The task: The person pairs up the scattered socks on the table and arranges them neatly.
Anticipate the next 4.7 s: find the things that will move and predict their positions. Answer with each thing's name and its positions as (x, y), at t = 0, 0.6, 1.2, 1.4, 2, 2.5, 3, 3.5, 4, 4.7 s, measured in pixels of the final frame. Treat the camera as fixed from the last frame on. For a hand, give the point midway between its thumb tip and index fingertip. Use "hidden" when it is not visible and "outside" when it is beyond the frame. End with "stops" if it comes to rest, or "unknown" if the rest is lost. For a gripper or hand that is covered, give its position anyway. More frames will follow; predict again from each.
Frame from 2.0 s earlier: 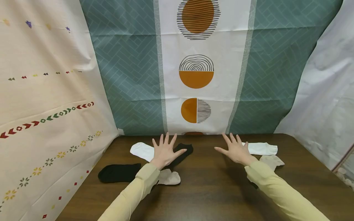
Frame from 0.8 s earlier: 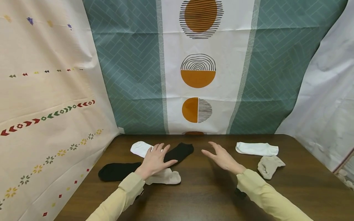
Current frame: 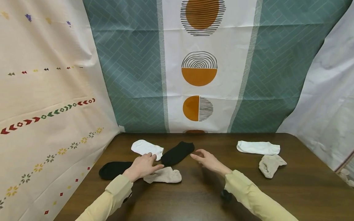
beige sock: (163, 176) (163, 176) (164, 176) (163, 176) (164, 177) (167, 178) (172, 176) (178, 173) (184, 171) (190, 167)
left hand: (157, 165) (153, 171) (152, 175) (151, 175) (150, 175) (152, 173) (156, 171) (164, 166) (169, 163) (175, 160)
right hand: (192, 154) (185, 160) (180, 168) (179, 170) (177, 177) (180, 178) (184, 174) (190, 172) (196, 169) (203, 166)

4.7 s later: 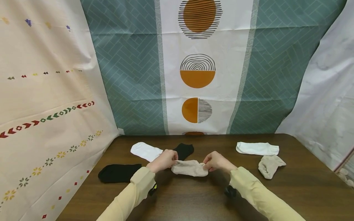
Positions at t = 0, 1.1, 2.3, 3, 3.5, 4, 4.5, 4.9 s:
beige sock: (190, 168) (200, 164) (207, 161) (208, 162) stops
left hand: (175, 162) (184, 159) (192, 157) (193, 158) (193, 158) (191, 156) (193, 156) (196, 157)
right hand: (202, 168) (212, 164) (219, 163) (221, 164) (221, 164) (221, 163) (222, 162) (225, 162)

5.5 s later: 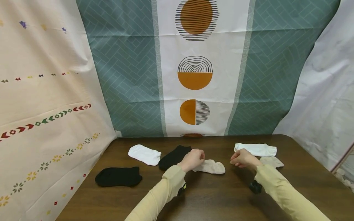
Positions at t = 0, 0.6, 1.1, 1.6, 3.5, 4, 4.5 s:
beige sock: (271, 162) (271, 162) (271, 162) (271, 162) (262, 165) (261, 165) (259, 166)
left hand: (202, 160) (214, 163) (227, 169) (239, 172) (255, 177) (255, 176) (249, 173)
right hand: (231, 163) (245, 158) (253, 157) (260, 157) unknown

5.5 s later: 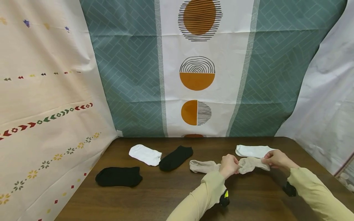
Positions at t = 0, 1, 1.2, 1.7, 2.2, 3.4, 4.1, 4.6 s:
beige sock: (252, 164) (240, 160) (237, 160) (230, 158) (224, 158) (216, 158) (211, 161) (209, 163)
left hand: (238, 167) (223, 162) (221, 161) (214, 157) (207, 156) (199, 156) (195, 158) (192, 160)
right hand: (264, 162) (252, 160) (250, 159) (243, 159) (237, 158) (229, 159) (225, 161) (222, 163)

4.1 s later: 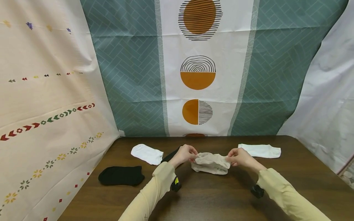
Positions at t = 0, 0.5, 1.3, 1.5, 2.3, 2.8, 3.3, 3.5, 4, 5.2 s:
beige sock: (210, 170) (210, 170) (210, 170) (210, 170) (210, 170) (210, 170) (210, 170) (209, 170) (210, 166) (210, 157)
left hand: (196, 157) (193, 159) (193, 162) (194, 161) (196, 158) (198, 163) (197, 165) (197, 164) (197, 161) (198, 154)
right hand: (226, 160) (223, 162) (224, 166) (224, 165) (222, 161) (220, 165) (219, 170) (219, 170) (219, 166) (218, 157)

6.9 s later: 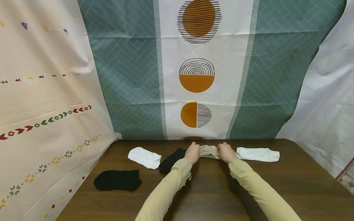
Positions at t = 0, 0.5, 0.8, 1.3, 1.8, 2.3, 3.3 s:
left hand: (197, 152) (196, 152) (197, 151) (194, 150) (186, 149) (177, 153) (162, 163)
right hand: (217, 153) (217, 153) (217, 153) (218, 150) (216, 150) (211, 149) (194, 147)

